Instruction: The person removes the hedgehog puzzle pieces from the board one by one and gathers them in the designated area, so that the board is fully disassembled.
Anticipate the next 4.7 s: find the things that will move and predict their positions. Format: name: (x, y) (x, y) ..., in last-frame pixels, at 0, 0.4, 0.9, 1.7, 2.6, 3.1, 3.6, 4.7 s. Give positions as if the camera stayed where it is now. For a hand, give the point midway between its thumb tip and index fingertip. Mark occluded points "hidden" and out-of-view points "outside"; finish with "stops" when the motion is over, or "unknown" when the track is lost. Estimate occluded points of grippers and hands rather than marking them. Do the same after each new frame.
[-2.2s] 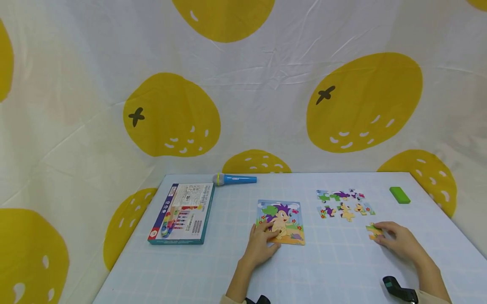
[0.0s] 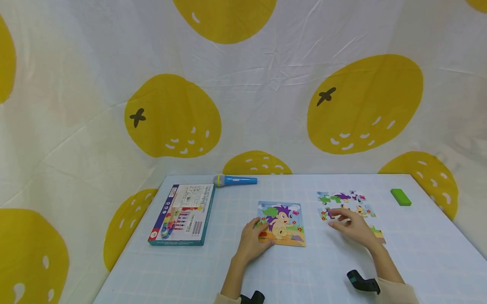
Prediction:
beige hedgehog belly puzzle piece: (282, 237) (282, 237) (281, 237) (281, 236) (281, 235) (280, 234) (284, 231) (339, 232)
right hand: (331, 219) (295, 223) (282, 232) (281, 237) (280, 237) (283, 235) (288, 234) (343, 235)

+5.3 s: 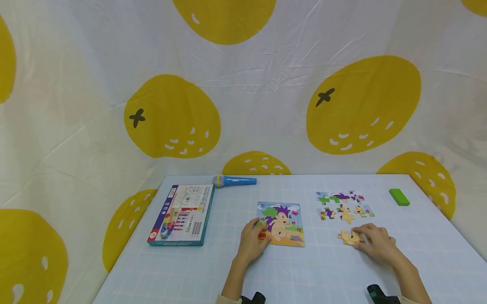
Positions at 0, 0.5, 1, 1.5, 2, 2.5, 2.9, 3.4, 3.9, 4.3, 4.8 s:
right hand: (355, 240) (357, 239) (357, 235) (359, 233) (359, 235) (359, 233) (352, 224) (305, 214) (275, 225) (270, 231) (268, 234)

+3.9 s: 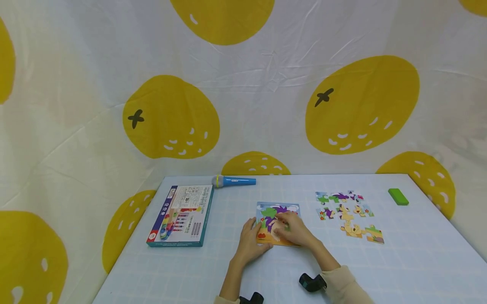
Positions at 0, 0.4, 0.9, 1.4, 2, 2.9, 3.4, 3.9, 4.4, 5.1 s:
orange corner puzzle piece with red mushrooms: (264, 236) (264, 235) (264, 235) (264, 235) (264, 235) (263, 234) (265, 232) (282, 229) (315, 227) (330, 234)
right hand: (275, 225) (269, 232) (267, 234) (267, 236) (266, 235) (266, 235) (269, 234) (286, 230) (319, 229) (334, 235)

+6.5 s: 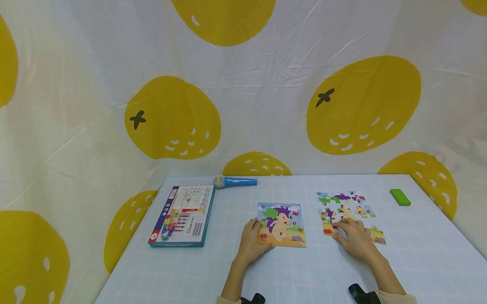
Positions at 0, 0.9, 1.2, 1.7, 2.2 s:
right hand: (334, 233) (345, 234) stops

